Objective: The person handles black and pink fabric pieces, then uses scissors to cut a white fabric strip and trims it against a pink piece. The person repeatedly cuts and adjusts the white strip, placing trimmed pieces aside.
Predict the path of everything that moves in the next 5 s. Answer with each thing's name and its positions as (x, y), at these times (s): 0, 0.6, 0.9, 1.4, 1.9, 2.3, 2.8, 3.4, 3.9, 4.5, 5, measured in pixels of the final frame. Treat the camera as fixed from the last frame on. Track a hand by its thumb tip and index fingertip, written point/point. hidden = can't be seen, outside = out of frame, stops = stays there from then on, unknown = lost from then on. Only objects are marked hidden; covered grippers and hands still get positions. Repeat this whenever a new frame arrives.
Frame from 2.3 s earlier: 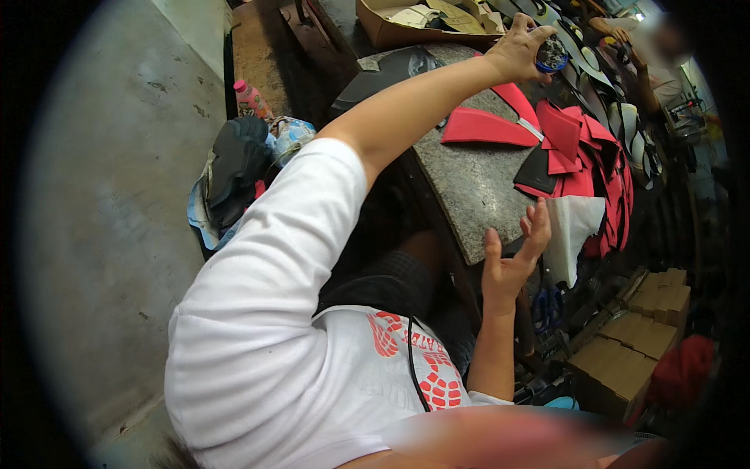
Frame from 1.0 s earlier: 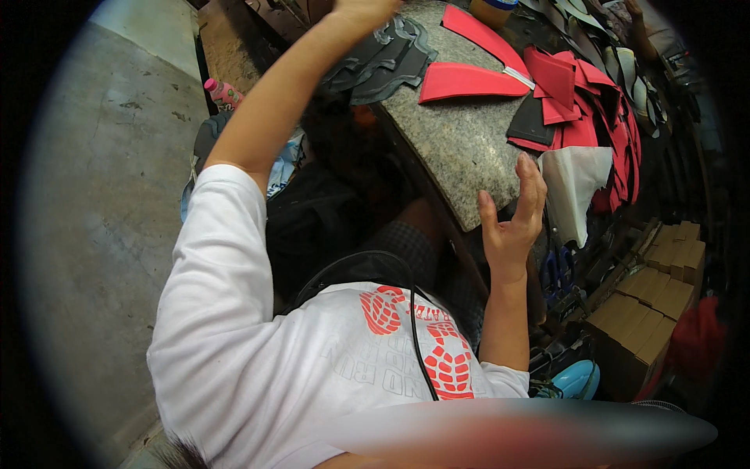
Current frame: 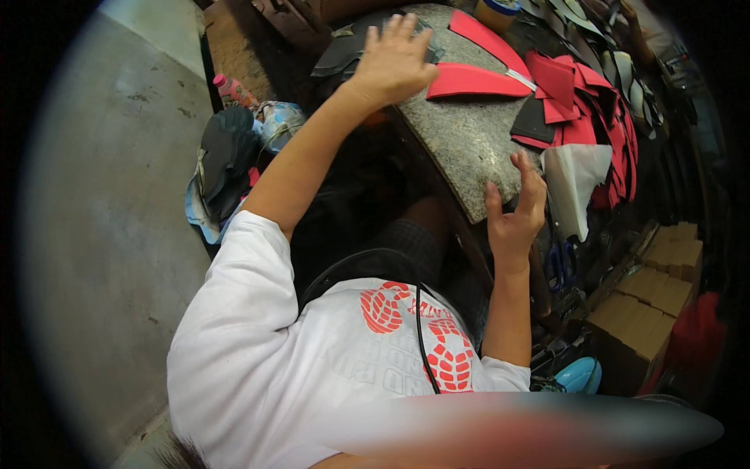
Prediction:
pink shoe upper with white taped seam: (486, 79) (507, 50) (469, 58) (408, 70) stops
white fabric sheet: (575, 181) (575, 181) (575, 181) (577, 178) (538, 166) (496, 192) (495, 193) (498, 205) (497, 205) (501, 205) (499, 198)
blue-handled scissors: (560, 256) (560, 256) (560, 256) (560, 256) (595, 284) (487, 285) (485, 306) (474, 294) (475, 276) (483, 268) (481, 253)
left hand: (433, 71)/(431, 29) (481, 50)/(490, 43) (440, 68)/(438, 33) (544, 151)/(542, 132) (510, 123)/(517, 123) (463, 139)/(457, 112) (463, 217)/(476, 183) (467, 231)/(473, 170) (468, 233)/(466, 164) (470, 213)/(459, 154) (471, 213)/(457, 156)
right hand: (491, 182)/(520, 153) (492, 182)/(522, 153) (503, 200)/(516, 178) (554, 267)/(569, 257) (575, 306)/(582, 295) (499, 299)/(468, 304) (500, 328)/(470, 327) (475, 312)/(462, 319) (476, 292)/(461, 298) (489, 277)/(470, 291) (491, 257)/(467, 273)

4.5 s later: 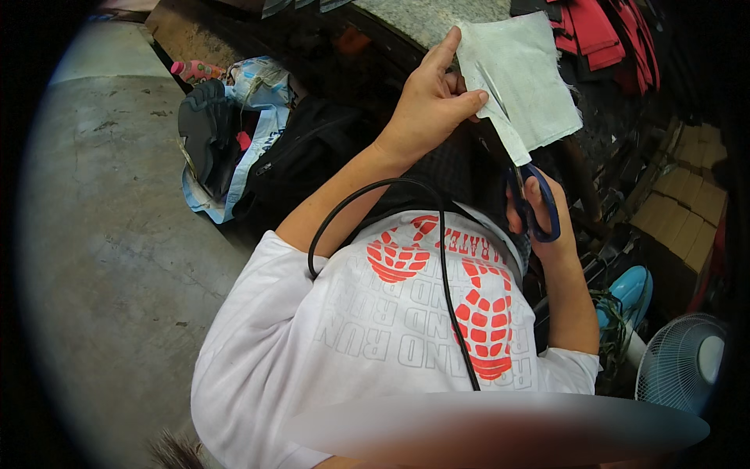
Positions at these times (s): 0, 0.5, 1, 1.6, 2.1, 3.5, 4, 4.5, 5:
white fabric sheet: (521, 82) (517, 74) (514, 56) (508, 55) (497, 54) (501, 37) (501, 37) (501, 37) (492, 55)
blue-handled scissors: (517, 164) (504, 141) (484, 99) (479, 100) (474, 111) (581, 190) (631, 215) (584, 199) (542, 217)
white fabric strip: hidden hidden (466, 85) (446, 93) (425, 91) (493, 120) (596, 71) (555, 26) (562, 32)
left hand: (488, 101)/(456, 38) (488, 100)/(454, 41) (477, 102)/(453, 41) (453, 97)/(436, 37) (433, 87)/(418, 30) (475, 100)/(530, 85) (582, 66)/(599, 24) (530, 2)/outside (494, 118)/(506, 89)
right hand: (528, 175)/(509, 195) (526, 149)/(502, 173) (517, 113)/(486, 148) (506, 104)/(473, 139) (505, 114)/(469, 148) (535, 205)/(537, 200) (589, 230)/(570, 228) (563, 224)/(541, 221) (553, 239)/(530, 242)

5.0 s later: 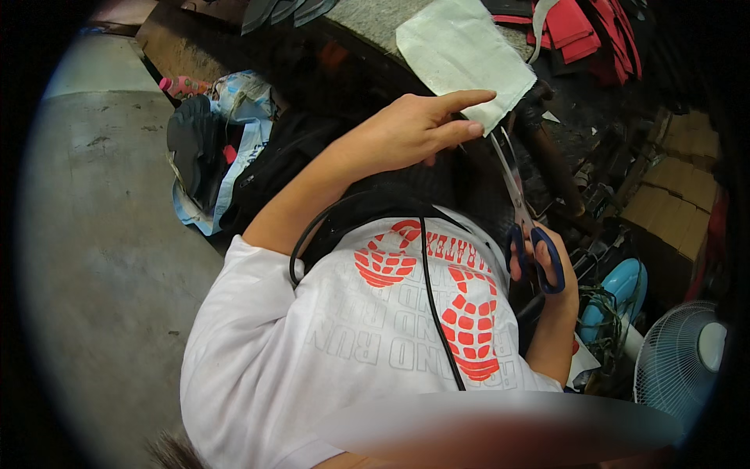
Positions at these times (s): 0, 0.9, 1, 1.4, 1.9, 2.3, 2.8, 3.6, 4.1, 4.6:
white fabric sheet: (466, 61) (482, 71) (483, 71) (489, 77) (497, 89) (503, 95) (501, 97) (499, 95) (509, 106) (509, 104)
blue-handled scissors: (523, 213) (488, 183) (488, 185) (490, 188) (493, 179) (492, 180) (490, 178) (493, 192) (499, 168) (494, 162)
left hand: (472, 125)/(484, 96) (469, 128)/(466, 56) (471, 130)/(467, 56) (477, 136)/(474, 56) (471, 128)/(458, 52) (477, 135)/(464, 55) (472, 125)/(457, 55) (469, 118)/(452, 47) (478, 133)/(462, 56) (473, 130)/(453, 55)
right hand: (539, 241)/(516, 246) (482, 209)/(479, 213) (490, 213)/(476, 217) (494, 211)/(478, 219) (493, 201)/(477, 211) (496, 202)/(475, 212) (497, 199)/(470, 209) (501, 217)/(487, 231) (518, 184)/(482, 208) (506, 177)/(475, 202)

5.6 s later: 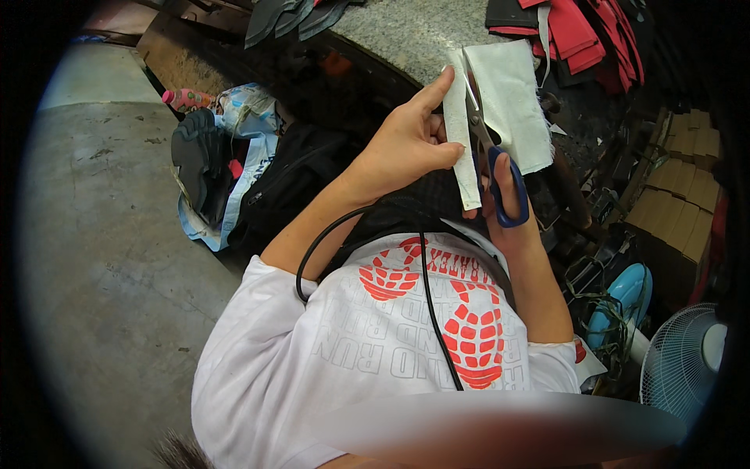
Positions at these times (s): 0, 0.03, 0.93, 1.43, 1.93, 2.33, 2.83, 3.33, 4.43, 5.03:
white fabric sheet: (513, 106) (513, 106) (507, 112) (507, 112) (508, 102) (519, 108) (519, 117) (514, 124) (520, 129) (530, 126)
blue-handled scissors: (484, 138) (484, 137) (480, 162) (529, 218) (524, 238) (514, 239) (511, 229) (507, 221) (512, 195) (518, 174)
white fabric strip: (458, 131) (457, 131) (567, 21) (549, 24) stops
left hand: (460, 152)/(450, 76) (459, 151)/(450, 76) (551, 30)/outside (436, 71)/(443, 18) (488, 142)/(493, 94) (502, 162)/(497, 90) (500, 180)/(496, 92) (497, 156)/(480, 75) (493, 159)/(480, 80) (493, 173)/(492, 93)
right hand: (504, 149)/(470, 174) (503, 147)/(469, 173) (492, 171)/(456, 199) (550, 240)/(506, 244) (545, 255)/(512, 259) (513, 258)/(502, 259) (512, 247)/(495, 253) (507, 237)/(495, 248) (523, 209)/(494, 226) (530, 187)/(499, 204)

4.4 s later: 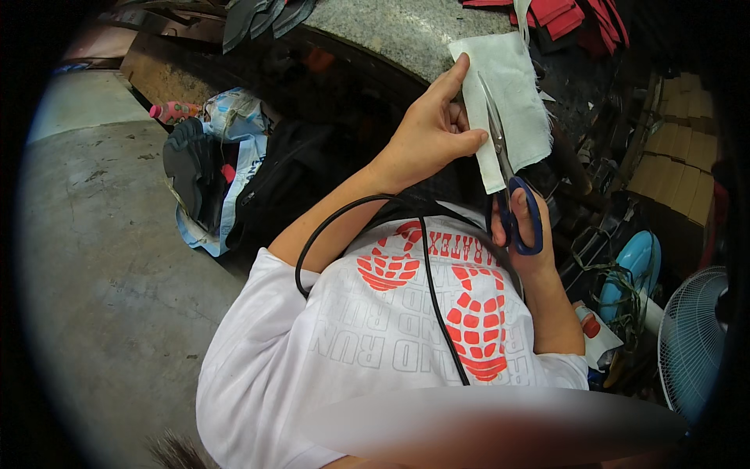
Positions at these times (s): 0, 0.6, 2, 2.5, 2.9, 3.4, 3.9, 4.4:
white fabric sheet: (507, 103) (517, 98) (540, 97) (540, 97) (540, 97) (540, 97) (526, 64) (505, 80)
blue-handled scissors: (505, 166) (508, 143) (556, 141) (591, 110) (587, 95) (587, 95) (587, 95) hidden
white fabric strip: (483, 132) (482, 136) (471, 104) (509, 86) (495, 79) (595, 107) (517, 119) (565, 86)
left hand: (484, 136)/(462, 58) (486, 151)/(476, 70) (470, 114)/(482, 49) (507, 97)/(515, 28) (494, 87)/outside (493, 24)/outside outside outside
right hand: (520, 184)/(493, 206) (525, 160)/(495, 182) (574, 153)/(530, 180) (579, 125)/(601, 125) (583, 106)/(595, 84) (561, 105)/(572, 86) (519, 99)/(514, 89) (575, 60)/(562, 49)

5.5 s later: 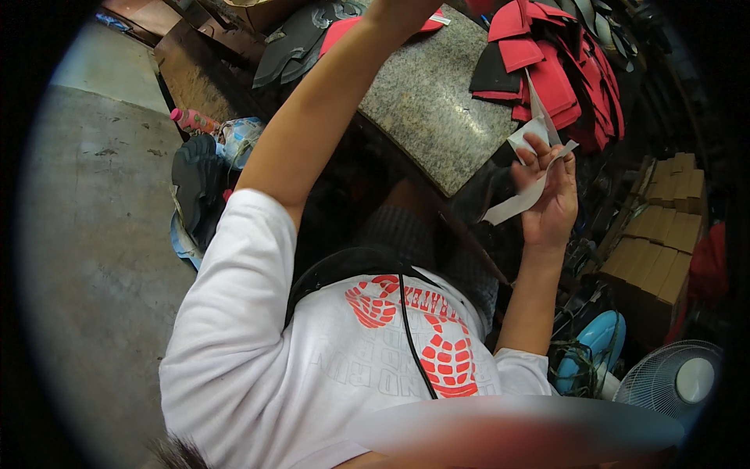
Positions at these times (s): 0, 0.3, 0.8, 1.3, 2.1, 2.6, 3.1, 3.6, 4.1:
white fabric sheet: (533, 136) (505, 160) stops
white fabric strip: (530, 190) (518, 207) (461, 208) (384, 248) (454, 160) (454, 167) (464, 166) (459, 170) (455, 172)
pink shoe upper with black lining: (478, 6) (448, 163) (453, 179) (405, 176) (428, 144) (429, 138) (436, 154) stops
left hand: outside (402, 136)/(398, 140) (379, 198)/(404, 192) (369, 152)/(410, 151) (437, 133)/(447, 137) (452, 159)/(456, 151) (450, 173)/(449, 153) (444, 171)/(446, 152) (444, 169)/(448, 150)
right hand: (566, 160)/(554, 146) (555, 169)/(536, 154) (458, 202)/(458, 188) (395, 245)/(393, 236) (465, 159)/(471, 153) (452, 162)/(462, 155) (475, 165)/(483, 160) (470, 172)/(482, 166) (455, 170)/(452, 159)

